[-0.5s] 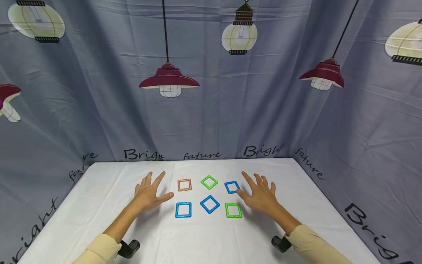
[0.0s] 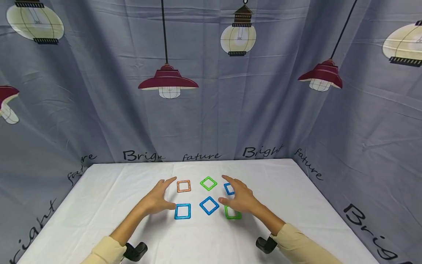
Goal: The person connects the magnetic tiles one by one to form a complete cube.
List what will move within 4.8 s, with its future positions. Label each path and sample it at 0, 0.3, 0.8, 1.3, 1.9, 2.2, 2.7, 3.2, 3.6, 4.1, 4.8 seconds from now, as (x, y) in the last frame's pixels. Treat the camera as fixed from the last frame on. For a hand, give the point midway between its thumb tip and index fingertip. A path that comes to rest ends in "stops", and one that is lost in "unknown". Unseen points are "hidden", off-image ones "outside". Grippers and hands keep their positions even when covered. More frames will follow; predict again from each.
blue square magnetic tile: (209, 205) (209, 205) (209, 205) (209, 205) (207, 206) (203, 209) (199, 210) (199, 210) (199, 210) (198, 210) (193, 210)
left hand: (181, 193) (184, 196) (187, 204) (187, 210) (186, 213) (186, 212) (186, 213) (186, 213) (185, 214) (184, 212) (185, 198)
right hand: (226, 188) (218, 193) (213, 201) (214, 204) (213, 208) (209, 210) (204, 210) (204, 211) (206, 211) (205, 211) (200, 211)

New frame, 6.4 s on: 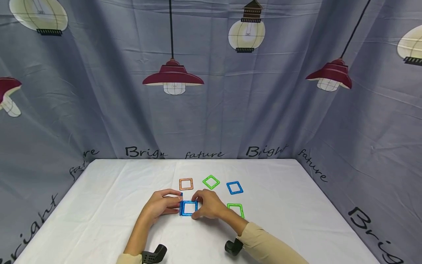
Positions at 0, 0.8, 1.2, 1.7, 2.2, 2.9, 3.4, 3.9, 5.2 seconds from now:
orange square magnetic tile: (186, 184) (186, 184) (187, 184) (189, 189) (191, 192) (190, 194) stops
right hand: (197, 210) (196, 183) (195, 183) (198, 189) (200, 192) (200, 193) (200, 193) (202, 189) (201, 193)

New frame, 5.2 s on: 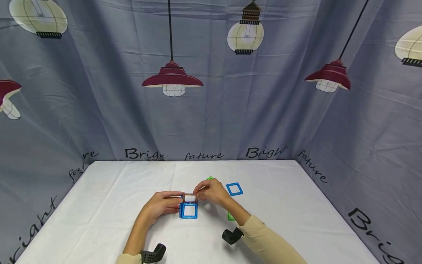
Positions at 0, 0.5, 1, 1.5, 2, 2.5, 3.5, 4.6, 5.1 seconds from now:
green square magnetic tile: (211, 178) (211, 178) (211, 178) (210, 182) (210, 182) (208, 186) (205, 208) (203, 208) (202, 205)
right hand: (201, 195) (205, 188) (215, 180) (218, 182) (218, 184) (217, 189) (213, 211) (214, 213) (212, 208)

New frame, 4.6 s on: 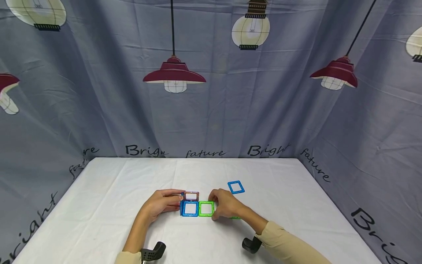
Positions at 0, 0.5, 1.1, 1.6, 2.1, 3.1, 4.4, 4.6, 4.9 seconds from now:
light blue square magnetic tile: (181, 205) (181, 204) (181, 204) (181, 205) (182, 205) (183, 206) (195, 210) stops
green square magnetic tile: (206, 209) (206, 207) (202, 204) (200, 204) (200, 204) (200, 201) (198, 193) stops
right hand: (215, 211) (214, 206) (207, 203) (203, 202) (203, 202) (206, 199) stops

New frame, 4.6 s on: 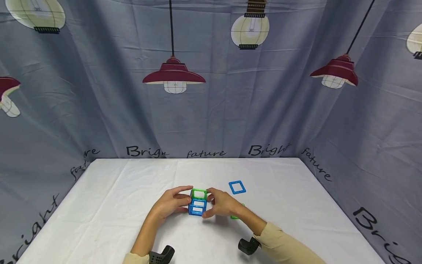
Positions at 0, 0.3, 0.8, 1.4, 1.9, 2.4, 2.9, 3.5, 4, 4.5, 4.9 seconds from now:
right hand: (209, 205) (209, 202) (209, 201) (208, 200) (210, 193) (212, 191) (212, 190) (215, 191) (237, 199) (247, 211) (247, 213)

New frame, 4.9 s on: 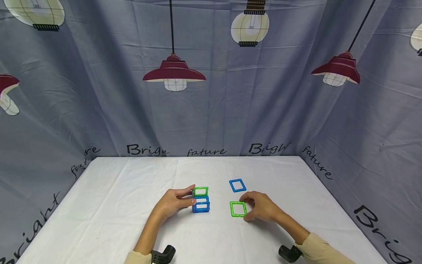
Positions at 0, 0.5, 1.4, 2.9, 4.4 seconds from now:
green square magnetic tile: (238, 209) (230, 206) (217, 203) (216, 202) (211, 199)
right hand: (247, 211) (238, 208) (225, 204) (225, 203) (215, 197)

